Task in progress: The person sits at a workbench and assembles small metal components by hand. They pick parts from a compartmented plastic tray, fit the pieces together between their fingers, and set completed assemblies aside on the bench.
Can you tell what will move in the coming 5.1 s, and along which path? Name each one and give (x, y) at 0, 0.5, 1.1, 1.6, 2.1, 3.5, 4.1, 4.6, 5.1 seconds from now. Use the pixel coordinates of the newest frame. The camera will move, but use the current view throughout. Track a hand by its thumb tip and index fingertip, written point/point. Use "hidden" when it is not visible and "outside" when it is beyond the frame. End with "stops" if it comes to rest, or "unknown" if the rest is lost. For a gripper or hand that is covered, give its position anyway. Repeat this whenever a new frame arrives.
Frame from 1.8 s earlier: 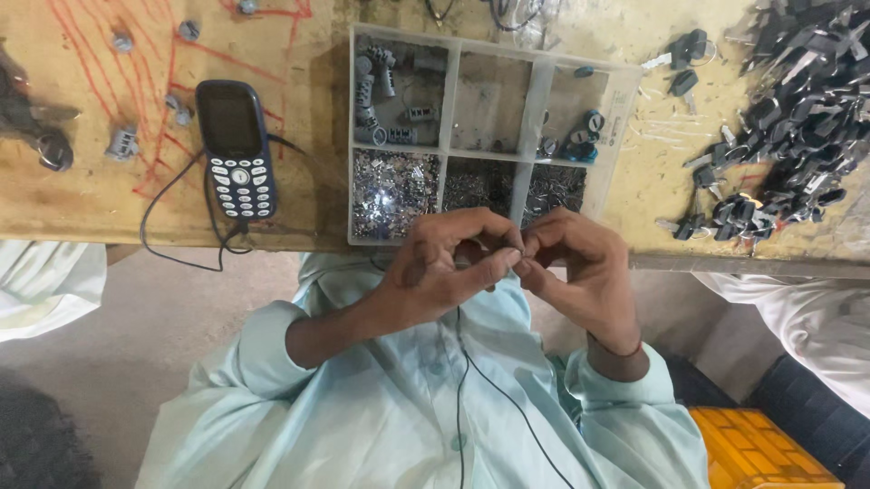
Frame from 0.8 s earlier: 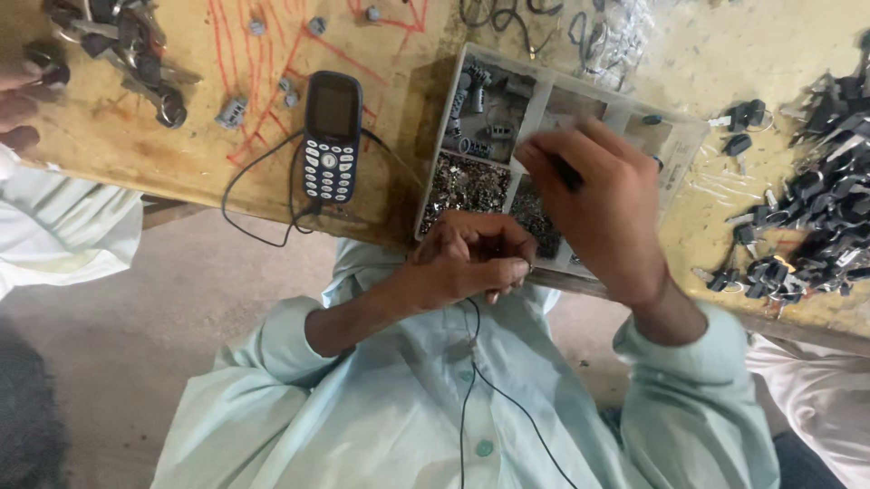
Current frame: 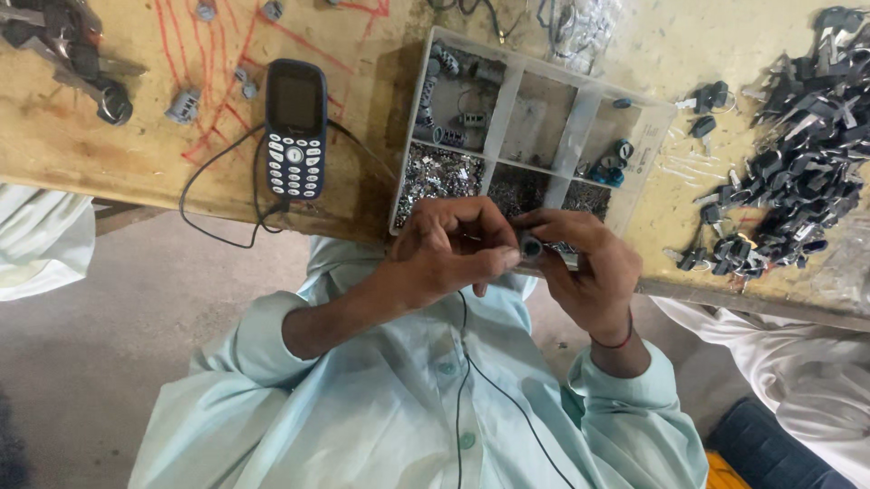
grey lock cylinder: (530, 249) (522, 267) (500, 269) (516, 276) (495, 263) (644, 191) stops
blue lock cap: hidden hidden hidden (530, 276) (514, 264) hidden hidden hidden hidden
left hand: (511, 259)/(507, 255) (511, 271)/(497, 265) (504, 280)/(509, 267) (502, 294)/(509, 285) (501, 270)/(514, 249) (412, 235)/(419, 214) (433, 232)/(441, 218) (459, 242)/(461, 226) (463, 242)/(463, 230)
right hand: (533, 246)/(546, 223) (535, 269)/(531, 248) (591, 158)/(589, 140) (542, 282)/(543, 269) (641, 195)/(639, 179) (640, 231)/(670, 194) (546, 223)/(550, 209) (558, 220)/(569, 213) (568, 218)/(576, 212)

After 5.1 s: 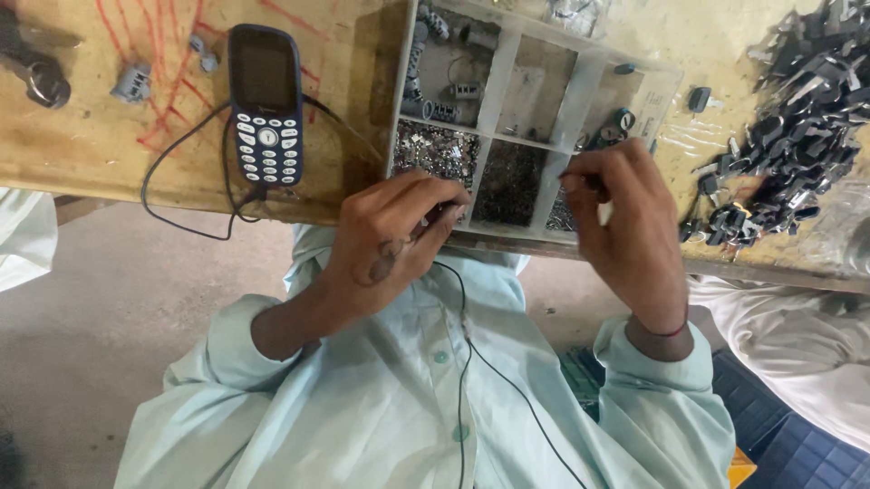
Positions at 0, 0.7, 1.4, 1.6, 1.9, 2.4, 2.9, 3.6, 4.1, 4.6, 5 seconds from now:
tiny metal lock shutter assembly: (465, 204) (485, 206) (487, 211) (485, 213) (490, 208) (486, 207) (498, 214) (530, 225) (532, 235) (530, 226) (526, 207)
left hand: (459, 213)/(459, 201) (475, 210)/(474, 197) (479, 214)/(481, 199) (474, 220)/(476, 205) (481, 217)/(484, 199) (478, 212)/(480, 197) (487, 220)/(492, 204) (514, 229)/(530, 209) (521, 237)/(534, 223) (522, 233)/(533, 212) (518, 208)/(521, 192)
right hand: (568, 185)/(576, 178) (545, 202)/(553, 195) (593, 226)/(585, 227) (660, 285)/(660, 233) (508, 214)/(514, 196) (530, 207)/(531, 189) (504, 207)/(514, 191) (537, 229)/(524, 225) (531, 248)/(529, 235) (532, 233)/(540, 210) (528, 218)/(536, 198)

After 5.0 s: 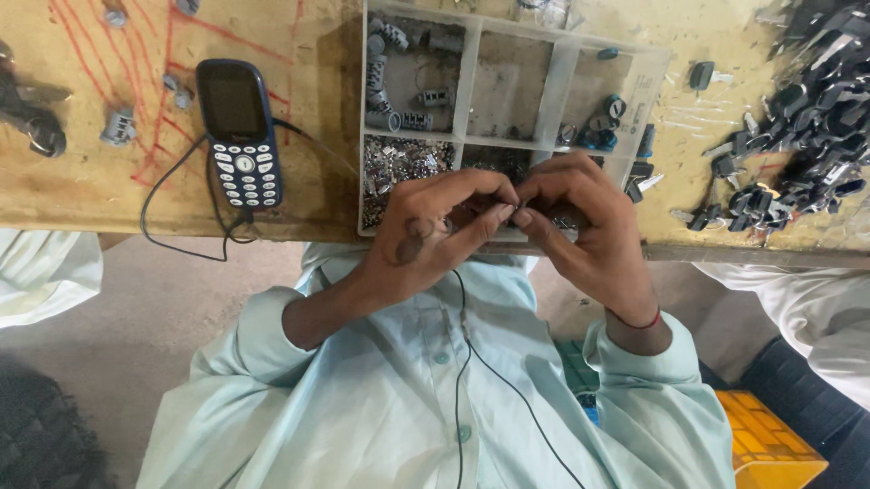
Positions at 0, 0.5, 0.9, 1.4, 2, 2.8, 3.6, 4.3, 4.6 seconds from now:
tiny metal lock shutter assembly: (517, 208) (509, 234) (499, 226) (495, 222) (495, 221) (492, 223) (524, 237) (545, 258) (553, 267)
left hand: (505, 210)/(508, 193) (501, 239)/(505, 228) (495, 225)/(496, 219) (490, 224)/(489, 216) (487, 225)/(488, 215) (486, 227)/(484, 217) (516, 239)/(516, 228) (533, 261)/(540, 251) (543, 273)/(548, 259)
right hand: (523, 218)/(528, 197) (528, 239)/(551, 187) (565, 208)/(573, 200) (589, 214)/(586, 208) (596, 241)/(580, 240) (566, 214)/(577, 205) (543, 238)/(557, 230) (548, 278)/(551, 268) (555, 281)/(556, 271)

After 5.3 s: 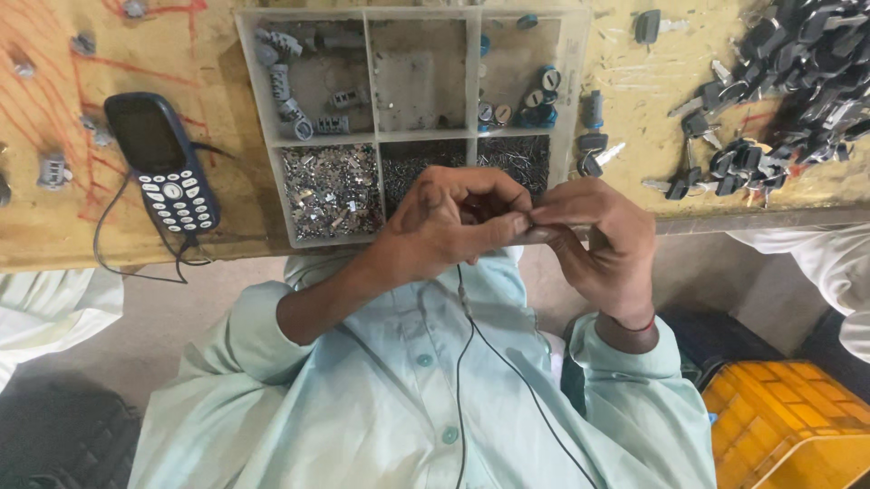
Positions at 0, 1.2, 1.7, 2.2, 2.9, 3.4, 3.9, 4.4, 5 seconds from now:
grey lock cylinder: (345, 98) hidden (440, 111) (455, 213) (452, 222) (452, 222) (448, 234) (442, 234) (435, 230)
tiny metal lock shutter assembly: (530, 217) (450, 220) (440, 207) (453, 222) (450, 223) (447, 217) (447, 231) hidden hidden
left hand: (521, 227)/(529, 214) (440, 229)/(446, 219) (433, 221)/(441, 209) (438, 229)/(448, 217) (449, 229)/(438, 228) (443, 223)/(437, 219) (444, 238)/(432, 233) (443, 232)/(435, 221) (451, 233)/(456, 220)
right hand: (533, 226)/(547, 206) (390, 85)/(384, 74) (461, 116)/(446, 84) (473, 220)/(479, 188) (483, 214)/(460, 202) (480, 212)/(465, 195) (481, 223)/(473, 210) (476, 226)/(457, 220) (612, 39)/(616, 54)

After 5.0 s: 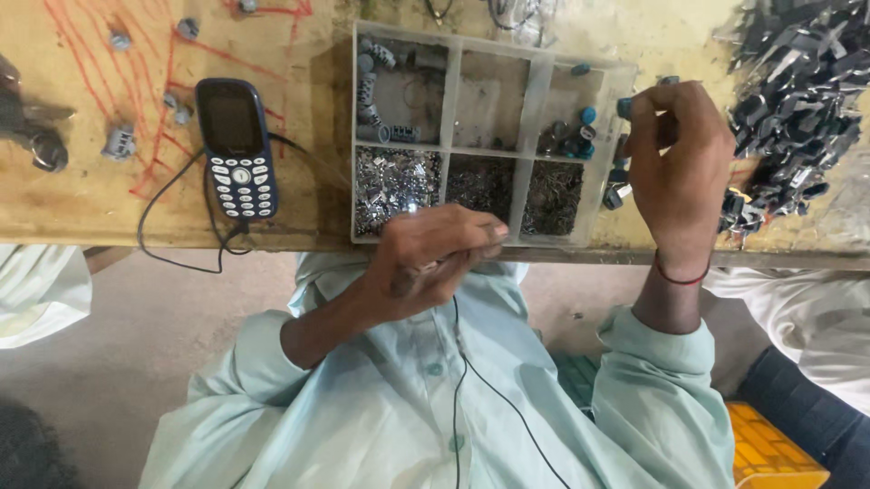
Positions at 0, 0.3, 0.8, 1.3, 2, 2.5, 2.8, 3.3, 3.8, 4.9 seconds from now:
grey lock cylinder: (621, 149) (621, 149) (621, 149) (621, 149) (524, 211) hidden hidden hidden hidden hidden
grey lock cylinder: (484, 242) (505, 239) (496, 252) (495, 244) (487, 244) hidden hidden hidden hidden hidden
pair of black-headed keys on a ring: (617, 187) (617, 187) (617, 187) (626, 184) (560, 234) hidden hidden hidden hidden hidden
blue lock cap: (625, 107) (523, 234) (517, 237) (510, 240) (501, 243) hidden hidden hidden hidden hidden
left hand: (486, 248)/(497, 236) (492, 260)/(496, 251) (502, 271)/(514, 240) (501, 250)/(513, 224) (477, 250)/(498, 221) (473, 263)/(470, 255) (414, 216)/(408, 202) (411, 218)/(399, 210) (402, 213)/(406, 199) (433, 212)/(428, 197)
right hand: (634, 99)/(635, 112) (536, 245)/(528, 228) (504, 251)/(509, 217) (611, 201)/(628, 184) (541, 253)/(586, 242) (574, 192)/(620, 139) (521, 130)/(528, 116) (524, 123)/(538, 112) (480, 211)/(483, 201) (471, 217)/(476, 204)

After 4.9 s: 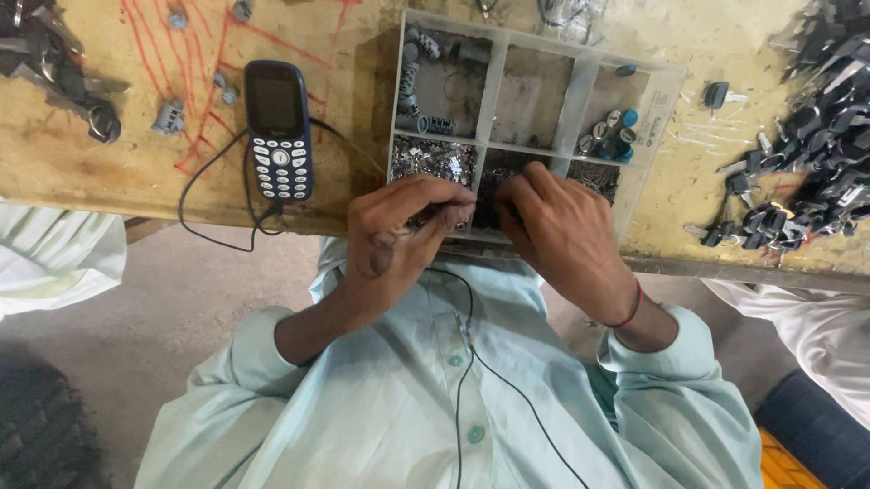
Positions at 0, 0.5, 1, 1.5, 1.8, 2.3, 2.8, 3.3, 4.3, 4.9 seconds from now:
tiny metal lock shutter assembly: (472, 204) (532, 229) (532, 248) (515, 244) (516, 236) (523, 236) (532, 242) (522, 217) (534, 256) (516, 260)
left hand: (466, 207)/(462, 192) (512, 234)/(526, 219) (517, 252)/(533, 235) (499, 249)/(512, 237) (502, 234)/(513, 223) (511, 235)/(517, 224) (520, 245)/(524, 235) (513, 223)/(516, 211) (520, 256)/(531, 249) (510, 267)/(518, 253)
right hand: (501, 215)/(507, 203) (544, 234)/(530, 230) (540, 255)/(526, 251) (525, 235)/(522, 229) (520, 235)/(523, 224) (534, 233)/(540, 191) (539, 243)/(547, 209) (576, 227)/(588, 218) (546, 269)/(558, 258) (522, 269)/(534, 252)

